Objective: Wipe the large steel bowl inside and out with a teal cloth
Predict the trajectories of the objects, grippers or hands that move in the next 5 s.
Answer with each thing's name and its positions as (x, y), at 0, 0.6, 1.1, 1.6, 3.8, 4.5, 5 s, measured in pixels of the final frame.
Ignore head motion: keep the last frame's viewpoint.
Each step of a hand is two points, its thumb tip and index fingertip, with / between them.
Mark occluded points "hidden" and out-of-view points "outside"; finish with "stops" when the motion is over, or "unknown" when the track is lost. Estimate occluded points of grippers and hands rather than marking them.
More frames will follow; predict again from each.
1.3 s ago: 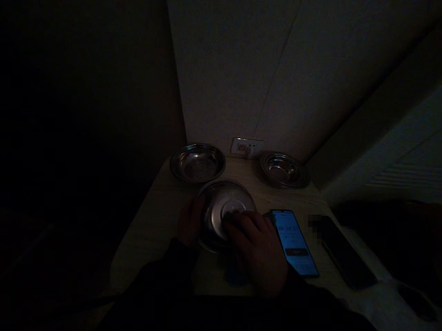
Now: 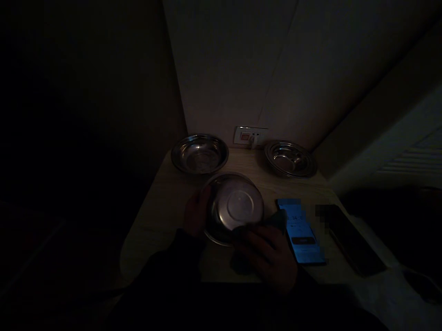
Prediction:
teal cloth: (261, 232) (265, 227) (258, 221) (258, 215) (275, 226) (260, 224) (260, 226)
right hand: (245, 249)/(233, 243) (242, 240)/(234, 230) (235, 235)/(227, 228) (234, 228)/(224, 222) (266, 233)/(254, 220) (236, 249)/(225, 243) (232, 250)/(220, 244)

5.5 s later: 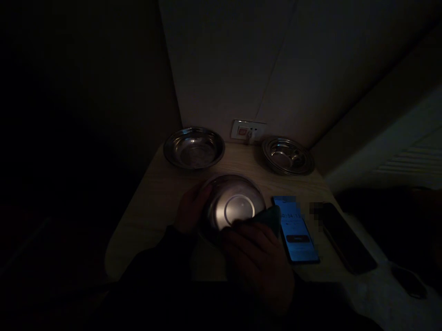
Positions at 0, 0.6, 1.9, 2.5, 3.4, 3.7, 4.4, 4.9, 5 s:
large steel bowl: (233, 210) (229, 212) (232, 212) (230, 215) (231, 216) (227, 216) (231, 214) (232, 211) (228, 210)
teal cloth: (260, 225) (252, 216) (262, 229) (257, 220) (265, 228) (252, 216) (263, 226) (263, 231) (255, 223)
right hand: (229, 248)/(216, 241) (223, 240)/(212, 234) (241, 247)/(227, 239) (236, 241)/(224, 234) (247, 248)/(236, 241) (227, 239)/(218, 234) (238, 248)/(227, 243) (239, 259)/(228, 253) (231, 252)/(221, 246)

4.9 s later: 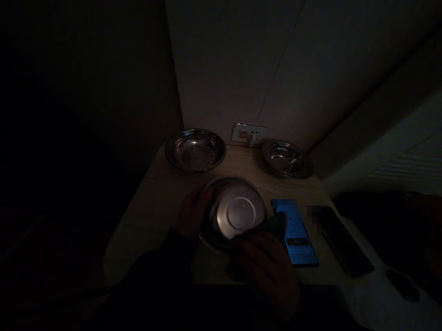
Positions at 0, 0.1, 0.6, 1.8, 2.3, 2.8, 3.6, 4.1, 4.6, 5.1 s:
teal cloth: (264, 234) (256, 226) (254, 212) (258, 214) (255, 211) (263, 238) (260, 233) (258, 224) (262, 228) (263, 227)
left hand: (211, 186)/(215, 186) (209, 186)/(213, 185) (201, 187)/(212, 188) (208, 188)/(212, 185) (208, 188)/(212, 186) unknown
right hand: (241, 262)/(230, 256) (234, 255)/(223, 249) (215, 234)/(207, 227) (234, 223)/(226, 218) (229, 222)/(220, 214) (269, 229)/(261, 218) (258, 232)/(252, 224) (243, 245)/(231, 237) (242, 251)/(232, 245) (238, 253)/(228, 247)

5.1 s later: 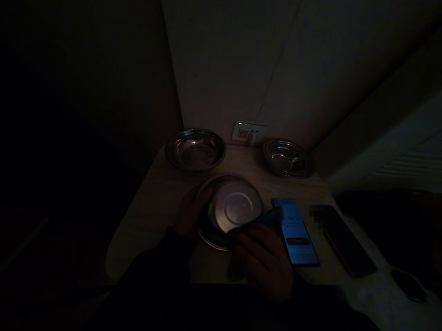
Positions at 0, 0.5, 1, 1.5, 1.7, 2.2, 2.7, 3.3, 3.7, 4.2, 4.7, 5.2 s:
teal cloth: (262, 226) (263, 227) (261, 224) (257, 217) (264, 224) (266, 224) (261, 224) (278, 234) (278, 234) (276, 235) (265, 230) (264, 226)
right hand: (237, 252)/(227, 246) (240, 247)/(230, 242) (237, 241)/(228, 235) (231, 235)/(221, 230) (241, 243)/(230, 239) (246, 245)/(235, 238) (237, 251)/(226, 248) (274, 251)/(266, 241) (273, 252)/(267, 241) (270, 247)/(263, 234) (231, 250)/(221, 244) (231, 251)/(219, 245)

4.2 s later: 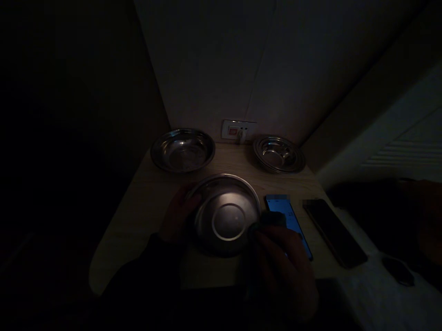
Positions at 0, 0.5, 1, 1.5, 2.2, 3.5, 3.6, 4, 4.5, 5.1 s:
large steel bowl: (225, 214) (225, 215) (226, 215) (225, 216) (222, 219) (223, 222) stops
teal cloth: (267, 234) (254, 230) (253, 227) (254, 227) (263, 227) (251, 230) stops
left hand: (202, 192)/(200, 185) (202, 194)/(199, 188) (203, 194)/(200, 187) (205, 192)/(202, 186) (205, 191)/(209, 183) stops
right hand: (261, 246)/(254, 234) (219, 254)/(209, 248) (219, 255)/(208, 249) (229, 249)/(218, 243) (258, 248)/(247, 229) (229, 268)/(218, 265) (228, 266)/(218, 264) (227, 268)/(217, 265) (229, 269)/(219, 266) (230, 267)/(219, 262)

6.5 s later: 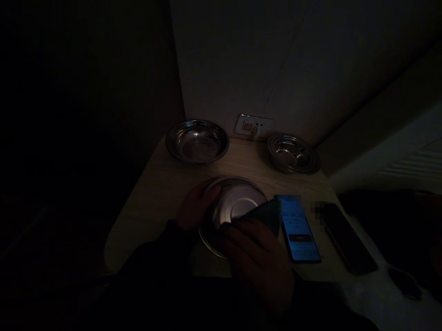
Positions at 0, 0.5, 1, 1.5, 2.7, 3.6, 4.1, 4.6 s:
teal cloth: (262, 220) (273, 232) (278, 237) (271, 233) (275, 236) (263, 227) (259, 215) (265, 217)
right hand: (230, 250)/(219, 241) (251, 266)/(238, 255) (270, 256)/(261, 241) (248, 265)/(235, 255) (258, 268)/(245, 260) (245, 263)/(234, 259) (224, 244)/(214, 237) (238, 243)/(226, 235)

